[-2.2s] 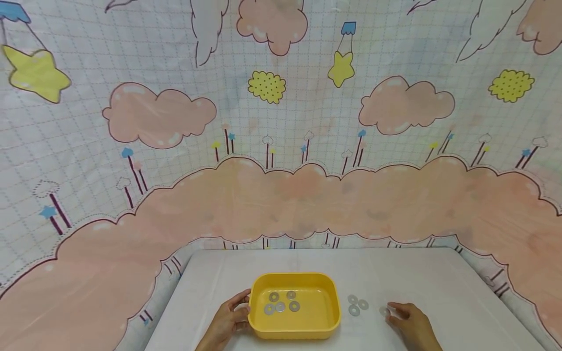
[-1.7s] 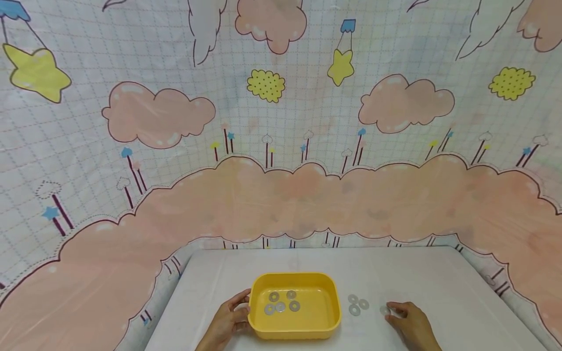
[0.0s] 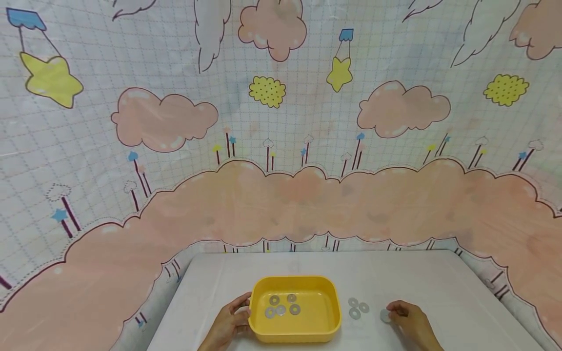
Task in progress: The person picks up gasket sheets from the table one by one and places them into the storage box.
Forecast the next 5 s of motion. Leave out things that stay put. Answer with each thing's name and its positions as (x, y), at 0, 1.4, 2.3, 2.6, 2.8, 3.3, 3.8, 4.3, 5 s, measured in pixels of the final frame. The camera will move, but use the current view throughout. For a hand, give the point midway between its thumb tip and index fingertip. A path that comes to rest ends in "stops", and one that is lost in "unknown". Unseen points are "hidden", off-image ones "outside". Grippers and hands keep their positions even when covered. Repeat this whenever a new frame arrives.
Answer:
silver metal washer: (386, 316) (360, 288) (339, 282) (331, 282) (325, 282) (310, 289) (296, 297) (285, 303) (279, 315)
right hand: (382, 312) (357, 285) (336, 279) (328, 278) (322, 278) (307, 285) (292, 293) (280, 300) (276, 312)

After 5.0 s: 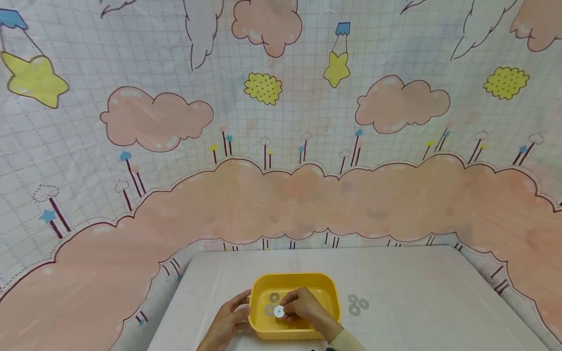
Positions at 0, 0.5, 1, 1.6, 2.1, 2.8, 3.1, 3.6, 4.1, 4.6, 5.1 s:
right hand: (276, 309) (277, 314) (280, 311) (287, 300) (295, 291) (312, 285) (322, 282) (340, 281) (353, 286) (358, 290) (359, 297)

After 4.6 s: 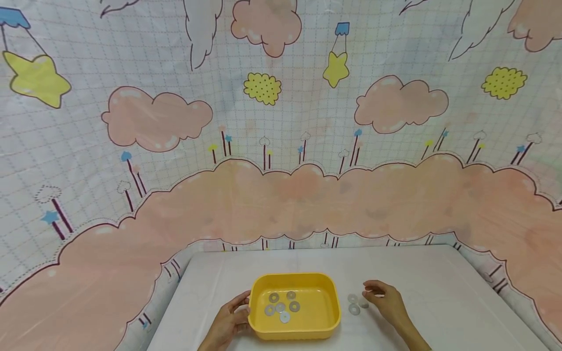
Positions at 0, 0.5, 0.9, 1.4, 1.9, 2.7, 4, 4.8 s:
silver metal washer: (363, 303) (363, 303) (363, 303) (364, 303) (366, 303) (367, 301) (349, 280) (325, 278)
right hand: (358, 288) (359, 295) (357, 298) (357, 302) (360, 301) (361, 296) (344, 277) (321, 273)

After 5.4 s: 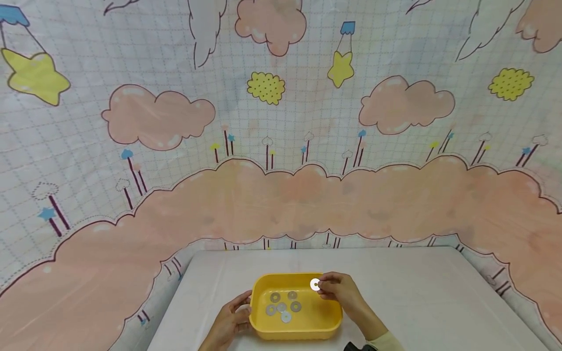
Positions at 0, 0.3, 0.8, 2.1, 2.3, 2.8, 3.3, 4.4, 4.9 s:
silver metal washer: (316, 285) (311, 291) (305, 299) (307, 319) stops
right hand: (311, 281) (306, 287) (301, 294) (298, 305) (302, 299) (315, 288) (334, 281) (350, 284) (351, 287)

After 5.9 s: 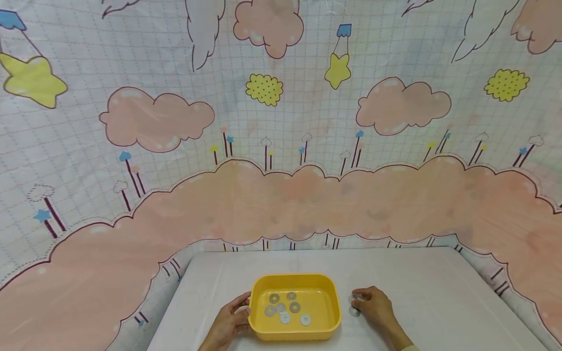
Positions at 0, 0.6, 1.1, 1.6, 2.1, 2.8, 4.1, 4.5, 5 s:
silver metal washer: (354, 299) (355, 300) (356, 298) (354, 292) (349, 284) (335, 278) (296, 290) (288, 297) (279, 309)
right hand: (347, 298) (348, 299) (352, 295) (349, 288) (344, 278) (330, 273) (291, 285) (283, 293) (274, 304)

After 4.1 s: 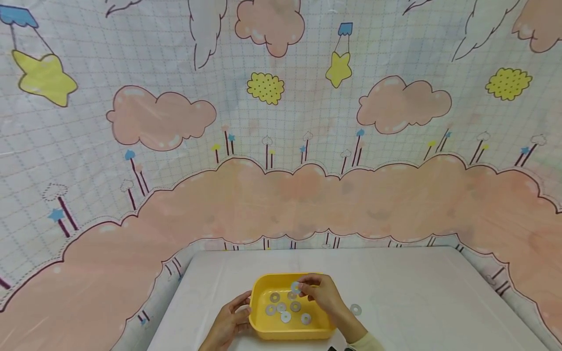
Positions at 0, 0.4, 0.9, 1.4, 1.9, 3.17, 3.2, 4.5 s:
silver metal washer: (297, 288) (289, 294) (279, 306) (276, 313) (274, 319) (275, 324) stops
right hand: (291, 283) (284, 291) (275, 302) (271, 310) (271, 316) (292, 292) (293, 292) (337, 284)

